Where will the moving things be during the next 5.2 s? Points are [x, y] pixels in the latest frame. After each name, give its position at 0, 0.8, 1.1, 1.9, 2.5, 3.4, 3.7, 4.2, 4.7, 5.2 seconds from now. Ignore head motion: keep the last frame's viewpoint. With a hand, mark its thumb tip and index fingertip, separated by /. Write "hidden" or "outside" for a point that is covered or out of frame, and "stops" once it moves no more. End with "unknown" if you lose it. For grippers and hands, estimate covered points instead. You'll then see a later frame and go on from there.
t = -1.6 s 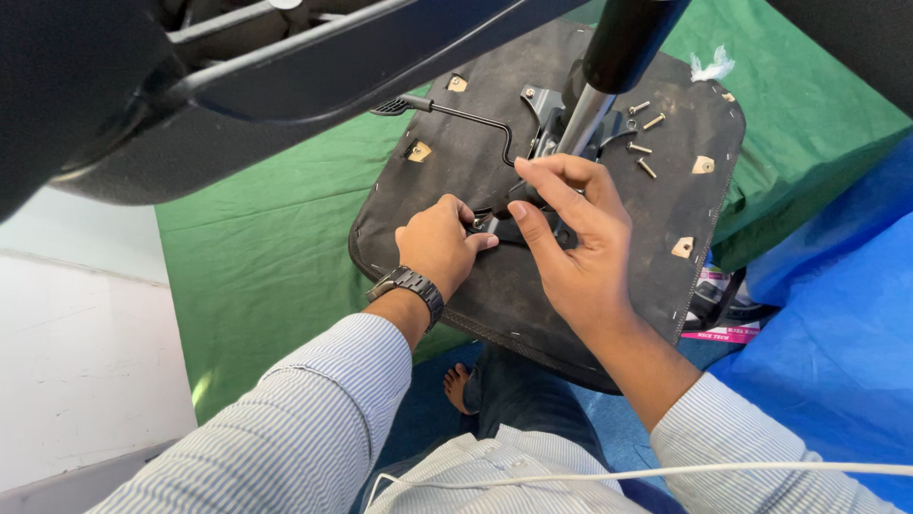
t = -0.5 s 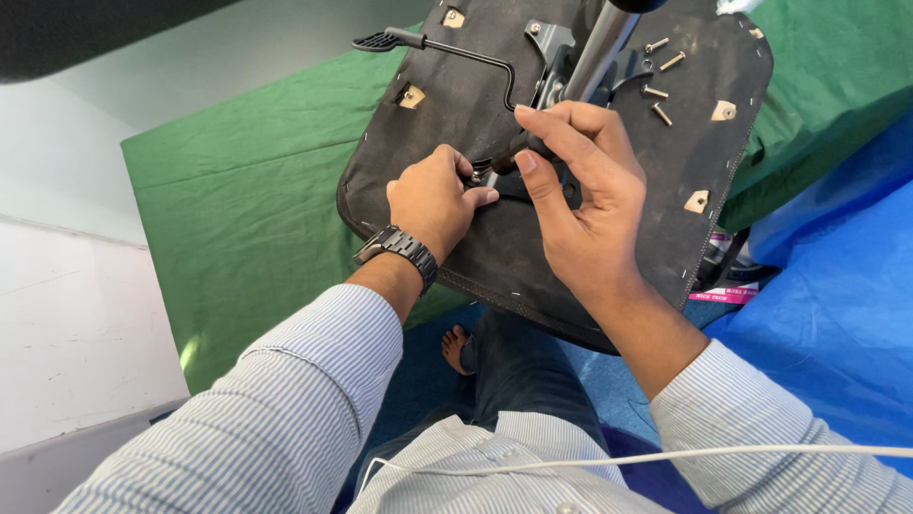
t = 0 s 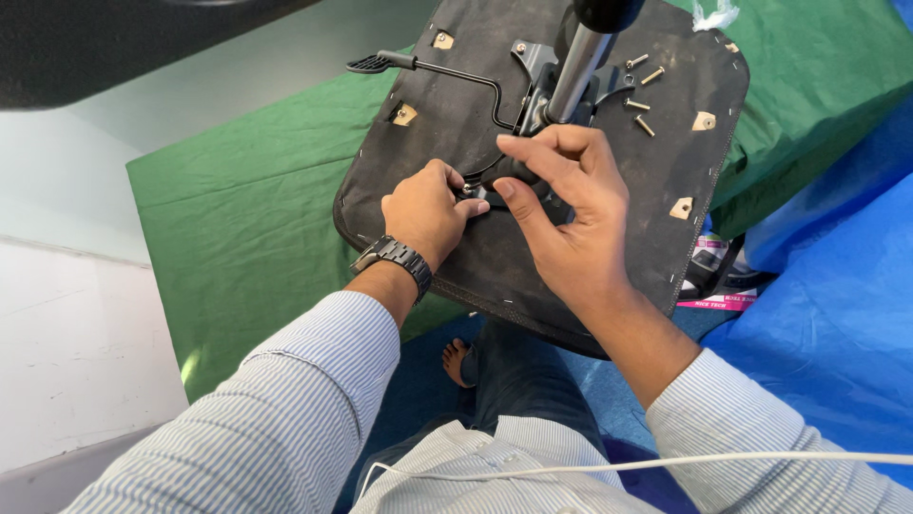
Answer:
black-handled screwdriver: [499, 171] [506, 173] [502, 175] [526, 154] [545, 269] [516, 230] stops
left hand: [485, 206]/[457, 187] [482, 207]/[455, 189] [482, 207]/[456, 186] [468, 189]/[454, 191] [474, 185]/[447, 190] [466, 198]/[469, 189] [468, 196]/[456, 198] [461, 201]/[469, 184] [463, 200]/[471, 192] [467, 197]/[453, 199]
right hand: [499, 180]/[505, 136] [525, 179]/[521, 129] [510, 181]/[515, 133] [546, 139]/[560, 80] [510, 207]/[498, 184] [489, 235]/[484, 189] [489, 232]/[488, 197] [488, 230]/[488, 201] stops

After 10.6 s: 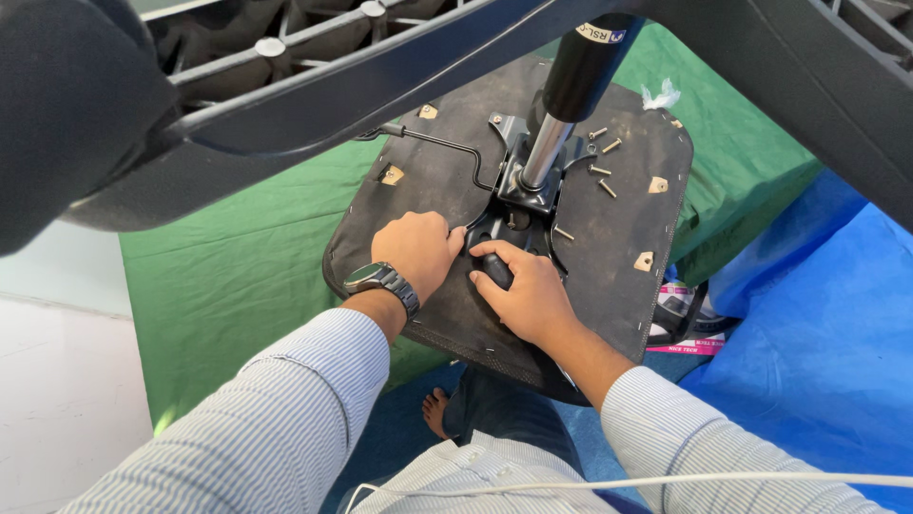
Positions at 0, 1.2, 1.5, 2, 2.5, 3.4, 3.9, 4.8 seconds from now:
black-handled screwdriver: [501, 274] [499, 276] [499, 275] [498, 275] [500, 276] [525, 279] [518, 290] [508, 298]
silver bolt: hidden [450, 248] hidden hidden hidden [491, 238] [498, 234] [498, 234]
left hand: [463, 230]/[438, 251] [445, 246]/[450, 243] [453, 242]/[436, 240] [455, 233]/[433, 241] [447, 226]/[439, 256] [484, 236]/[476, 244] [485, 232]/[484, 227] [395, 259]/[325, 230]
right hand: [473, 276]/[476, 252] [474, 278]/[475, 256] [474, 277]/[475, 255] [473, 278]/[474, 253] [474, 279]/[476, 255] [493, 275]/[497, 255] [485, 293]/[488, 254] [481, 308]/[481, 256]

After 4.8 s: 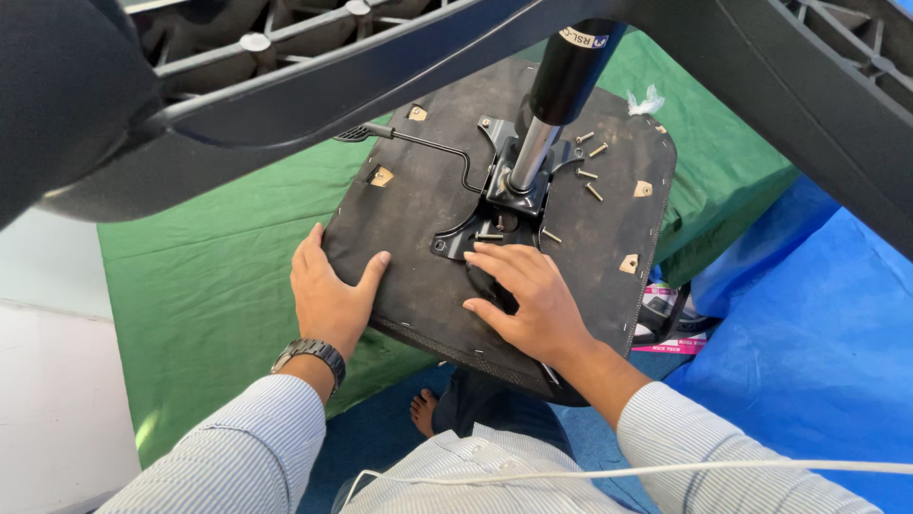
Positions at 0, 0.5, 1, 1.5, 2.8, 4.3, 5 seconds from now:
black office chair seat with wheeled base: [516, 194] [516, 194] [521, 192] [532, 191] [515, 173] [534, 175] [555, 179]
black-handled screwdriver: [498, 296] [513, 309] stops
left hand: [385, 257]/[314, 227] [361, 233]/[316, 236] [356, 214]/[330, 241] [370, 218]/[342, 250] [373, 250]/[348, 287] [419, 290]/[407, 310] [455, 306]/[426, 328]
right hand: [471, 307]/[471, 255] [535, 318]/[538, 287] [611, 313]/[662, 295] [611, 305]/[648, 277] [626, 239]/[642, 204] [635, 275]/[657, 268] [662, 264]/[689, 249]

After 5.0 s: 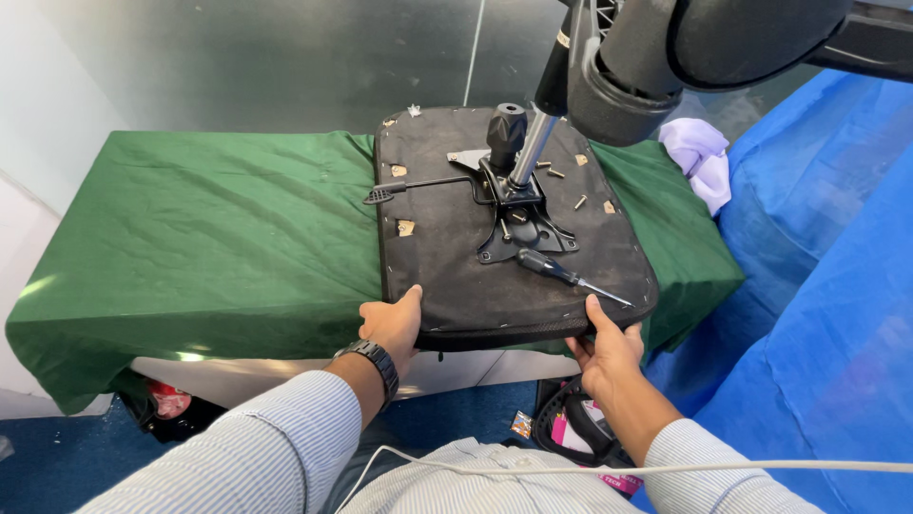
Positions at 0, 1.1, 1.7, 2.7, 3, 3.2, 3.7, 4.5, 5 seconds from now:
black office chair seat with wheeled base: [516, 193] [527, 148] [528, 176] [511, 187] stops
black-handled screwdriver: [562, 273] [562, 273] [562, 273] [567, 247] [559, 239] [519, 198] [438, 112] [411, 117] [407, 116]
left hand: [418, 288]/[386, 311] [441, 273]/[438, 286] [432, 282]/[409, 228] [426, 262]/[424, 236] [424, 273]/[422, 244] [423, 276]/[417, 245] [416, 292]/[405, 250] [424, 273]/[409, 256] [420, 274]/[404, 255]
right hand: [592, 301]/[616, 299] [545, 275]/[514, 293] [543, 307]/[611, 333] [546, 309]/[545, 270] [543, 295]/[536, 272] [525, 264]/[520, 238] [473, 194]/[480, 162] [457, 202]/[467, 173] [452, 211]/[457, 175]

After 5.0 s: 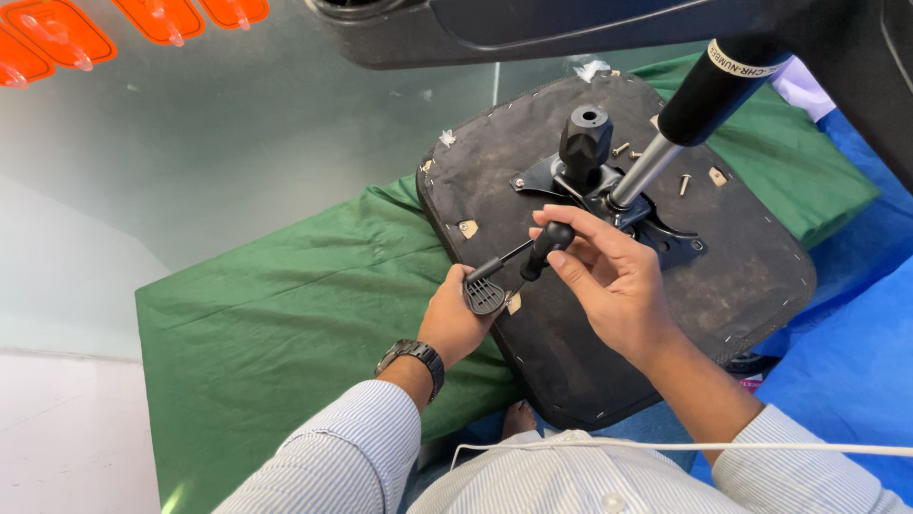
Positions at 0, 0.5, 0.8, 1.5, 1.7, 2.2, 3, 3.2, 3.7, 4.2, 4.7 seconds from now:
black-handled screwdriver: [538, 260] [517, 247] [517, 225] [548, 239] [559, 238] [599, 198] [595, 195] [597, 191] [584, 209] [578, 205] [586, 182]
right hand: [551, 259]/[547, 212] [533, 263]/[537, 217] [542, 253]/[540, 210] [551, 255]/[550, 212] [547, 261]/[547, 220] [546, 271]/[533, 233] [537, 269]/[541, 229] [539, 271]/[539, 232] [536, 267]/[522, 239] [557, 251]/[561, 210] [540, 259]/[535, 223]

